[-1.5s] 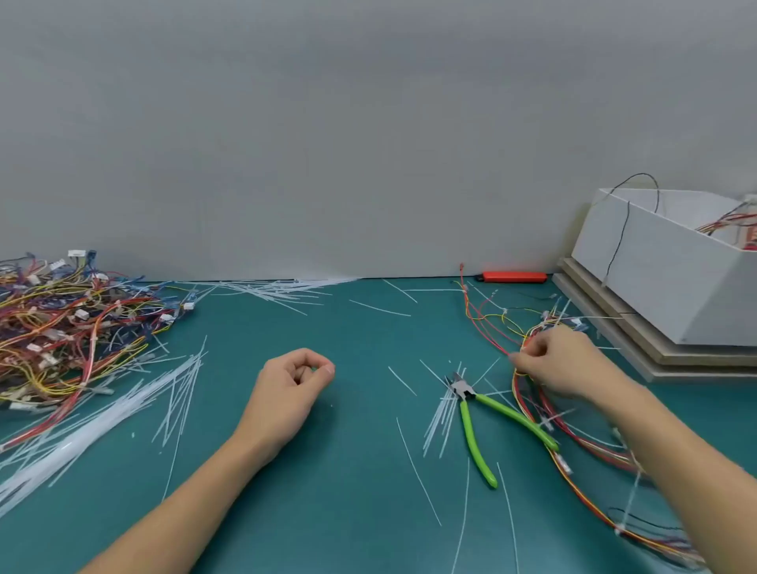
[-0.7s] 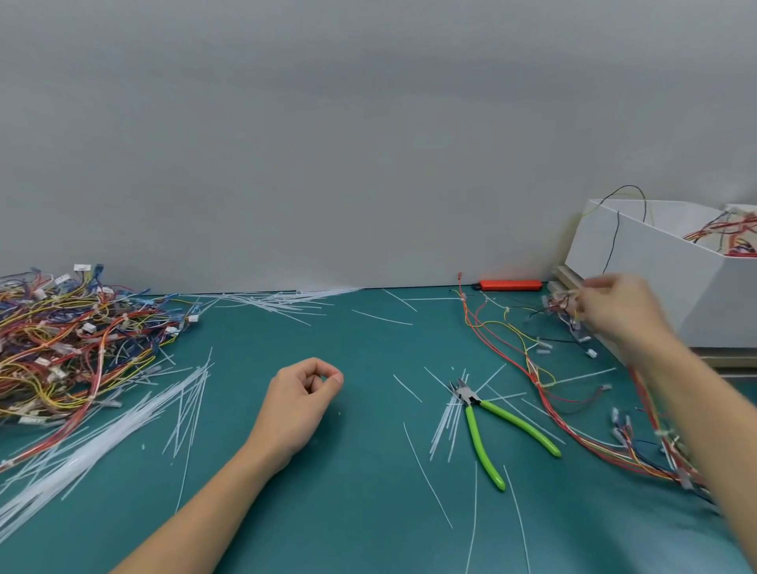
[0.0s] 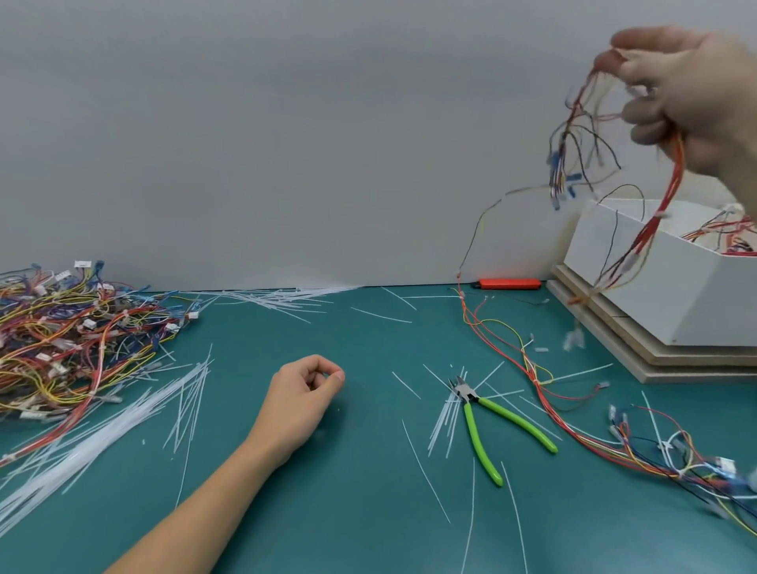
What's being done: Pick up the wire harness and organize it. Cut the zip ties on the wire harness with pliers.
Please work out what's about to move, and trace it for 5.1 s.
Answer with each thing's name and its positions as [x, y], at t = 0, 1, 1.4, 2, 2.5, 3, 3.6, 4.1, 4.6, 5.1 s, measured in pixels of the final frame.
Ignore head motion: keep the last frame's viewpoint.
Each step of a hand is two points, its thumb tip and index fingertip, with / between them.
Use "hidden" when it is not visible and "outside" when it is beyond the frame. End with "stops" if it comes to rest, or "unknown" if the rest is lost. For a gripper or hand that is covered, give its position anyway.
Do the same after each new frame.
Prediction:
red and yellow wire harness: [677, 172] [303, 440] [295, 424] [315, 398] [324, 392] [323, 384] [328, 397] [326, 388] [307, 382] [303, 374]
green-handled cutting pliers: [484, 415] [484, 415] [484, 415] [484, 415] [484, 415] [484, 415] [484, 415] [484, 415] [475, 415] [474, 404]
left hand: [339, 373]/[339, 380] [298, 351]/[312, 354] [278, 347]/[292, 346] [296, 350]/[299, 360] [342, 399]/[334, 409] [338, 414]/[335, 391] [342, 420]/[347, 396] [352, 406]/[361, 413] [332, 408]/[342, 394] [312, 390]/[330, 389]
right hand: [621, 77]/[609, 53] [293, 430]/[269, 399] [316, 474]/[305, 435] [346, 421]/[336, 415] [362, 399]/[350, 398] [363, 427]/[360, 407] [365, 429]/[355, 381] [348, 428]/[367, 408] [432, 398]/[469, 391] [459, 412]/[468, 409]

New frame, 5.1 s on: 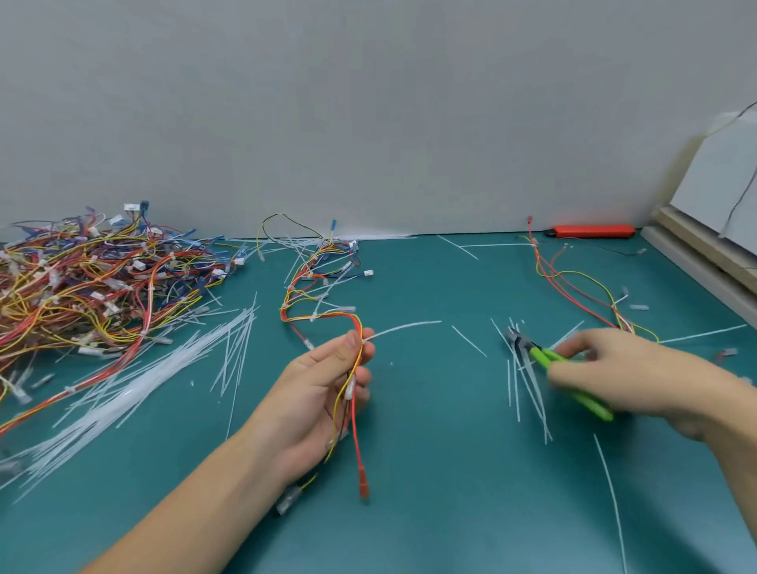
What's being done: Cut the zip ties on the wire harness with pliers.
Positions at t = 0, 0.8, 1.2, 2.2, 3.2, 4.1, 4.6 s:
red and yellow wire harness: [352, 320] [349, 311] [360, 317] [358, 313] [368, 317] [370, 321] [370, 322]
green-handled cutting pliers: [556, 366] [440, 361] [430, 370] [431, 369] [433, 371] stops
left hand: [363, 338]/[384, 339] [361, 345]/[377, 331] [377, 355]/[389, 343] [378, 352]/[383, 337] [378, 359]/[393, 343] [381, 366]/[395, 349] [380, 365]/[396, 350]
right hand: [539, 373]/[549, 371] [444, 394]/[428, 353] [431, 398]/[418, 353] [426, 395]/[415, 352] [428, 391]/[416, 351] [426, 389]/[417, 362] [423, 388]/[419, 372]

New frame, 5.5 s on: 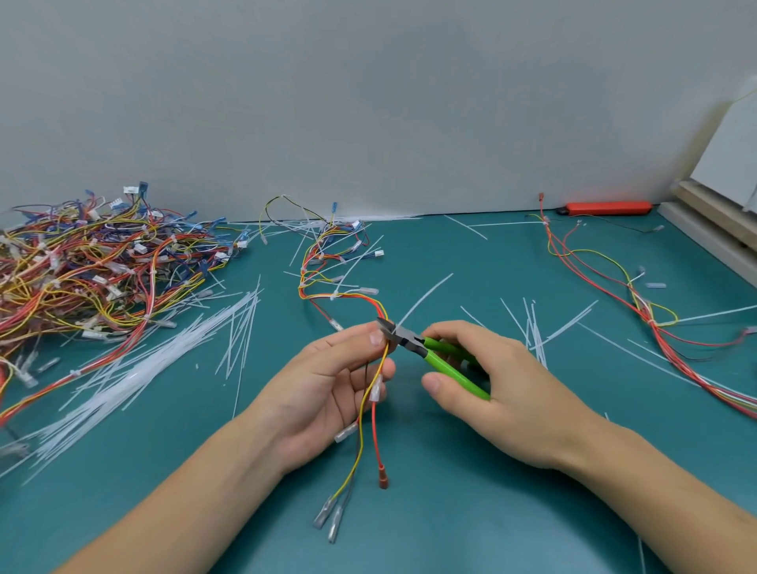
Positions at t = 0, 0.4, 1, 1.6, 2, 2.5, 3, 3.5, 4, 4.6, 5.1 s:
red and yellow wire harness: [375, 303] [376, 304] [377, 304] [381, 305] [380, 305] [381, 305] [383, 306] [384, 305] [385, 307] stops
right hand: [428, 379]/[423, 352] [428, 382]/[418, 346] [428, 393]/[420, 352] [429, 379]/[449, 382] [427, 394]/[421, 357] [427, 384]/[425, 354] [424, 382]/[419, 352] [422, 398]/[414, 325] [427, 369]/[443, 370] [427, 374]/[419, 344] [427, 377]/[431, 365]

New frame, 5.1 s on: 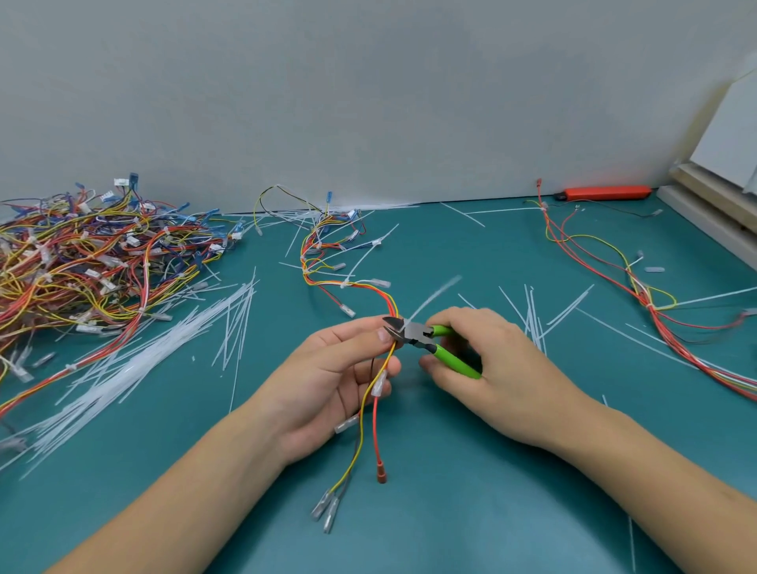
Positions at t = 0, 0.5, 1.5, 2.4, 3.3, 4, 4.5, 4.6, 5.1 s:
right hand: [424, 364]/[429, 352] [425, 363]/[434, 357] [424, 358]/[450, 366] [428, 358]/[452, 364] [426, 359]/[456, 361] [423, 365]/[432, 356] [428, 369]/[426, 351] [429, 368]/[425, 348] [427, 360]/[458, 367]

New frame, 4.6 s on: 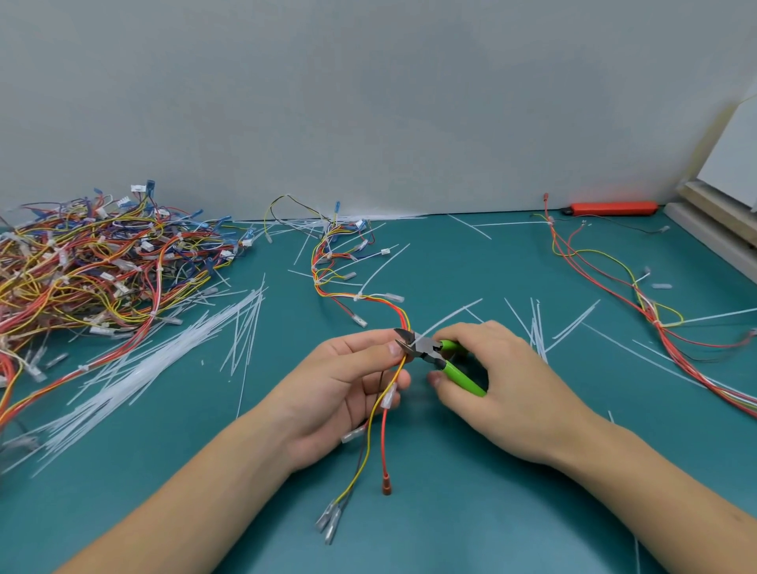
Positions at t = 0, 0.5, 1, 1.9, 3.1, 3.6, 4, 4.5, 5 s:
right hand: [435, 379]/[432, 359] [434, 371]/[464, 379] [437, 378]/[432, 359] [430, 373]/[433, 358] [434, 374]/[439, 368] [433, 375]/[435, 366] [431, 370]/[434, 361] [429, 372]/[446, 371] [433, 368]/[448, 372]

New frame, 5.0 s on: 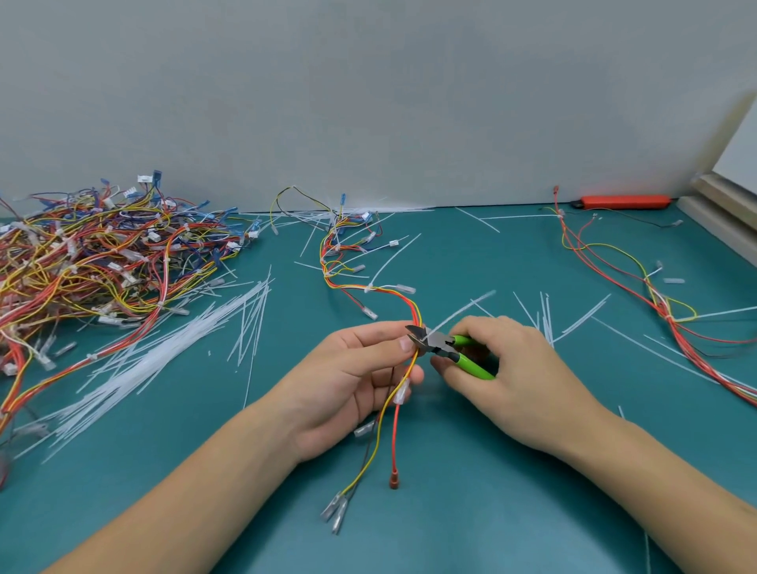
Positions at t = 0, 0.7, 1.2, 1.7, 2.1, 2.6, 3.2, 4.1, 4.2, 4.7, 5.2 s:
red and yellow wire harness: [407, 301] [408, 302] [408, 301] [409, 301] [408, 301] [409, 302] [409, 302] [433, 344] [433, 344] [409, 346] [387, 338]
green-handled cutting pliers: [468, 355] [470, 355] [470, 357] [470, 356] [469, 353] [471, 356] [474, 348] [481, 345] [479, 347] [465, 369] [483, 342]
left hand: [416, 351]/[431, 340] [415, 353]/[431, 340] [416, 350]/[431, 340] [418, 352]/[432, 342] [416, 353]/[430, 341] [420, 351]/[431, 342] [419, 349]/[431, 338] [446, 428]/[455, 417] [446, 413]/[455, 410] [401, 333]/[414, 330] [393, 325]/[413, 313]
right hand: [441, 361]/[456, 364] [442, 364]/[441, 352] [443, 363]/[451, 365] [444, 360]/[454, 366] [445, 366]/[433, 340] [445, 361]/[476, 368] [440, 351]/[482, 370] [447, 344]/[475, 370] [444, 348]/[467, 370] [432, 373]/[443, 379] [451, 356]/[466, 327]

